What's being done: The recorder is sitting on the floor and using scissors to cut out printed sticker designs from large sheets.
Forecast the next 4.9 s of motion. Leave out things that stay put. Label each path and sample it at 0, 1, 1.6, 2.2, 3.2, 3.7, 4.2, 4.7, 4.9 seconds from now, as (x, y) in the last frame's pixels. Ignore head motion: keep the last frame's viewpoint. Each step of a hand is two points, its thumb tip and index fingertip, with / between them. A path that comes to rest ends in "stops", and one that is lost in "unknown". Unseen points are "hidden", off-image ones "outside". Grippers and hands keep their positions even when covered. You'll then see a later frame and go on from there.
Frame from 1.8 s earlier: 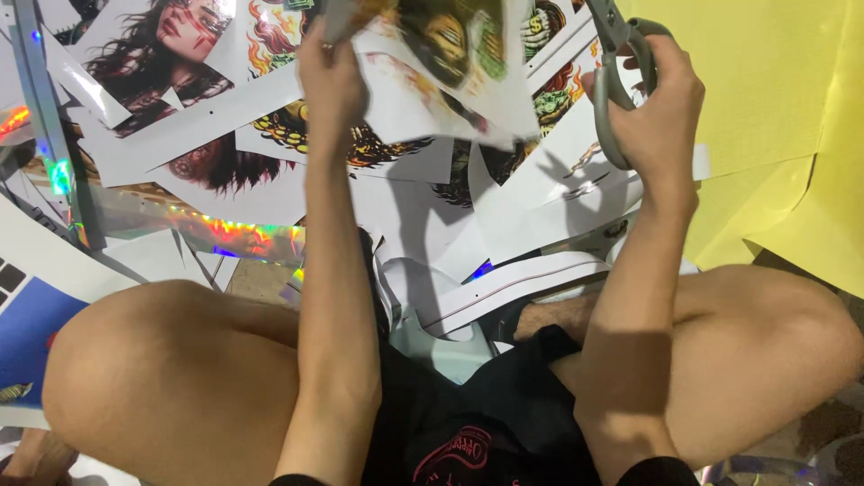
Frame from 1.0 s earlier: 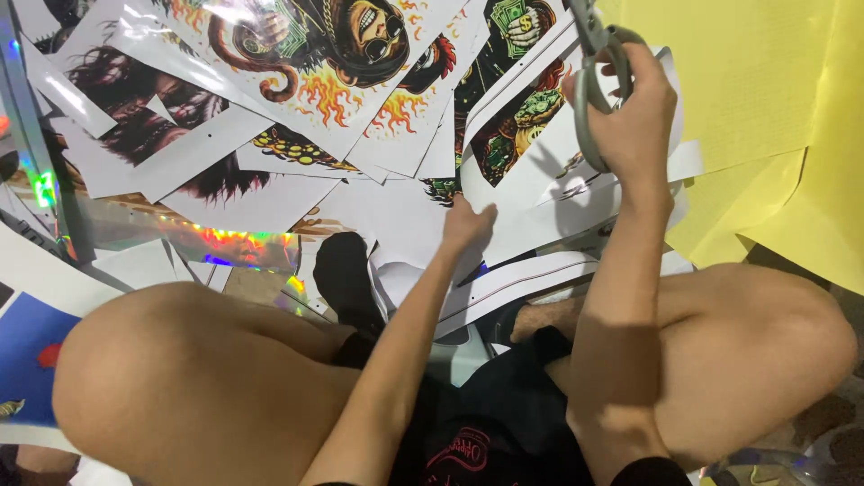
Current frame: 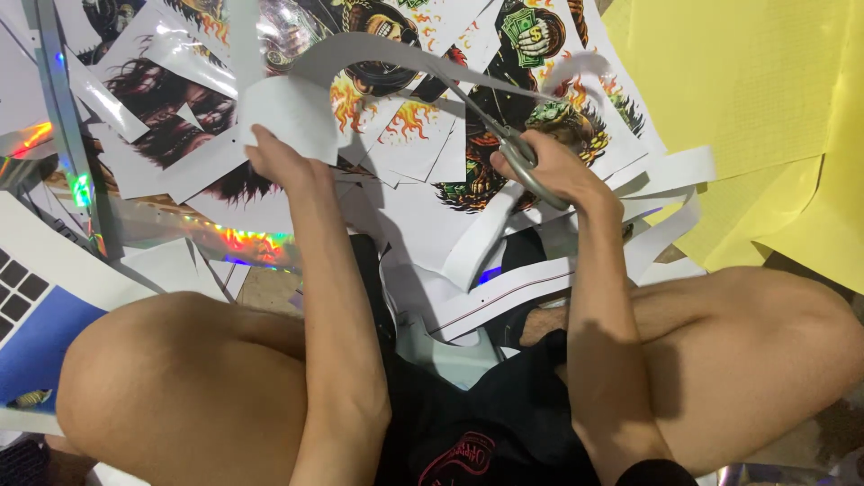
large grey-handled scissors: (506, 139) (528, 145) (527, 147) (526, 148) (520, 133) (508, 123) (505, 160) (514, 144) (511, 139)
white paper border offcut: (294, 115) (430, 173) (435, 168) (436, 169) (396, 95) (400, 79) (424, 93) stops
left hand: (256, 124)/(256, 118) (464, 249)/(446, 194) (439, 204)/(443, 191) (436, 217)/(451, 185) (386, 119)/(376, 109) (389, 104)/(375, 87) (409, 118)/(407, 105) (417, 128)/(416, 114) (418, 128)/(422, 119)
right hand: (491, 162)/(514, 157) (514, 160)/(531, 173) (513, 163)/(529, 179) (511, 162)/(528, 176) (516, 147)/(512, 166) (495, 131)/(536, 157) (498, 184)/(571, 209) (517, 177)/(592, 169) (515, 178)/(590, 170)

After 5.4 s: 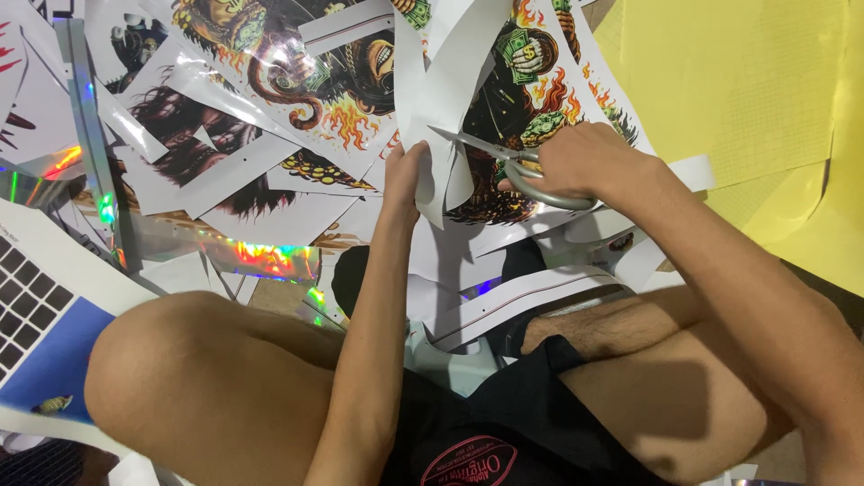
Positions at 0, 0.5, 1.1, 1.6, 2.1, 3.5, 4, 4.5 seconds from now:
large grey-handled scissors: (505, 155) (488, 152) (456, 199) (481, 216) (468, 218) (469, 206) (471, 199) (477, 200)
white paper border offcut: (432, 115) (419, 114) (409, 130) (369, 137) (361, 138) (409, 134) (416, 134) (424, 146)
left hand: (423, 143)/(427, 133) (402, 139)/(402, 131) (392, 161)/(382, 154) (361, 153)/(353, 143) (350, 154)/(349, 143) (415, 155)/(416, 157) (415, 148)/(425, 153) (426, 172)/(419, 185)
right hand: (502, 191)/(578, 187) (477, 181)/(545, 171) (453, 220)/(485, 244) (476, 230)/(484, 248) (475, 237)/(489, 276) (468, 211)/(485, 252) (477, 202)/(477, 243) (476, 198)/(474, 237)

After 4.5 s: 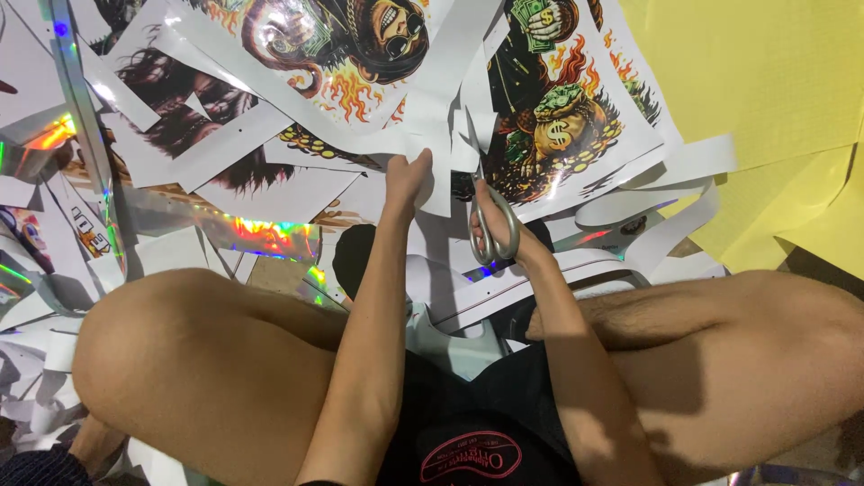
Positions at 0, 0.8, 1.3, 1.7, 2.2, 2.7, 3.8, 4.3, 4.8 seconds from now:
large grey-handled scissors: (481, 181) (457, 204) (471, 195) (478, 196) (474, 197) (474, 206) (471, 202) (482, 187) (480, 194)
white paper border offcut: (425, 124) (420, 103) (432, 125) (433, 140) (428, 134) (429, 141) (434, 125) (451, 121) (439, 126)
left hand: (428, 152)/(420, 166) (398, 121)/(358, 104) (432, 141)/(420, 137) (433, 158)/(414, 140) (420, 137)/(405, 135) (424, 151)/(417, 140) (420, 137)/(416, 122) (431, 130)/(420, 113) (427, 144)/(413, 131)
right hand: (480, 179)/(476, 220) (450, 209)/(475, 247) (467, 192)/(469, 233) (472, 190)/(477, 232) (461, 196)/(475, 233) (462, 194)/(469, 236) (461, 192)/(468, 230) (470, 184)/(472, 218) (469, 191)/(477, 229)

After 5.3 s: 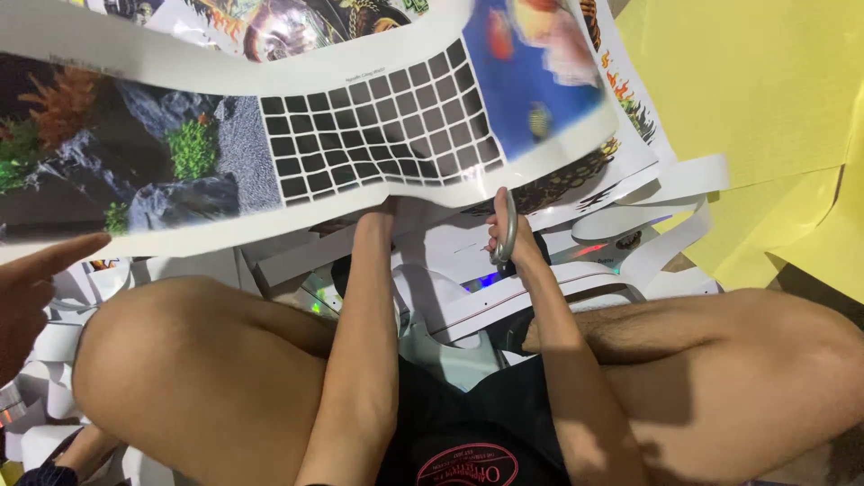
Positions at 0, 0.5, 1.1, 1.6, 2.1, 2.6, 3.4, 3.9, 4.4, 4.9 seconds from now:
large grey-handled scissors: (508, 203) (523, 202) (592, 189) (609, 178) (534, 166) (526, 184) (469, 208) (470, 195) (476, 194) (480, 195)
white paper border offcut: (468, 164) (491, 189) (648, 152) (645, 139) (669, 151) (671, 178) stops
long aquarium and grid print sheet: (358, 135) (330, 117) (276, 95) (251, 96) (171, 95) (165, 81) (137, 81) (131, 83) (137, 89) (140, 92)
left hand: (421, 182)/(418, 168) (424, 159)/(426, 159) (342, 139)/(347, 137) (352, 143)/(360, 145) (285, 135)/(297, 130) (385, 128)/(380, 115) (353, 124)/(359, 133) (404, 140)/(408, 148) (439, 148)/(436, 157) (444, 150)/(441, 157)
right hand: (500, 188)/(485, 224) (521, 184)/(499, 216) (585, 176)/(568, 191) (625, 175)/(567, 184) (541, 168)/(503, 200) (530, 182)/(493, 209) (476, 215)/(459, 249) (474, 202)/(461, 237) stops

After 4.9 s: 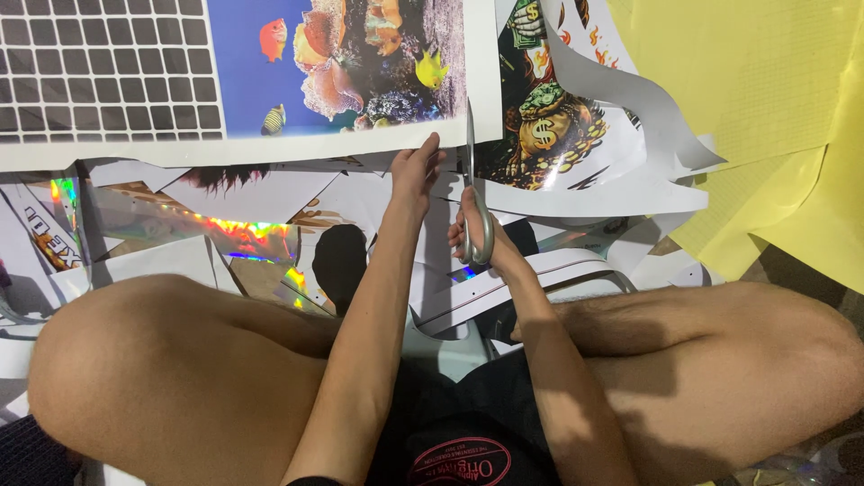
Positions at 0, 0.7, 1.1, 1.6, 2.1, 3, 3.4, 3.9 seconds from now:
large grey-handled scissors: (471, 182) (474, 184) (474, 183) (474, 182) (472, 182) (477, 180) (481, 178) (487, 174)
long aquarium and grid print sheet: (105, 74) (110, 76) (114, 72) (116, 74) (112, 77) (117, 76) (120, 75) (128, 80)
left hand: (434, 136)/(431, 143) (440, 137)/(438, 143) (441, 133)/(438, 142) (455, 145)/(455, 153) (454, 147)/(455, 153) (456, 160)/(456, 165) (459, 165)/(458, 173) (465, 172)/(467, 182)
right hand: (471, 186)/(459, 225) (469, 187)/(458, 226) (474, 186)/(461, 224) (471, 186)/(463, 226) (466, 189)/(460, 229) (473, 179)/(467, 220) (473, 179)/(468, 219) (484, 169)/(474, 212)

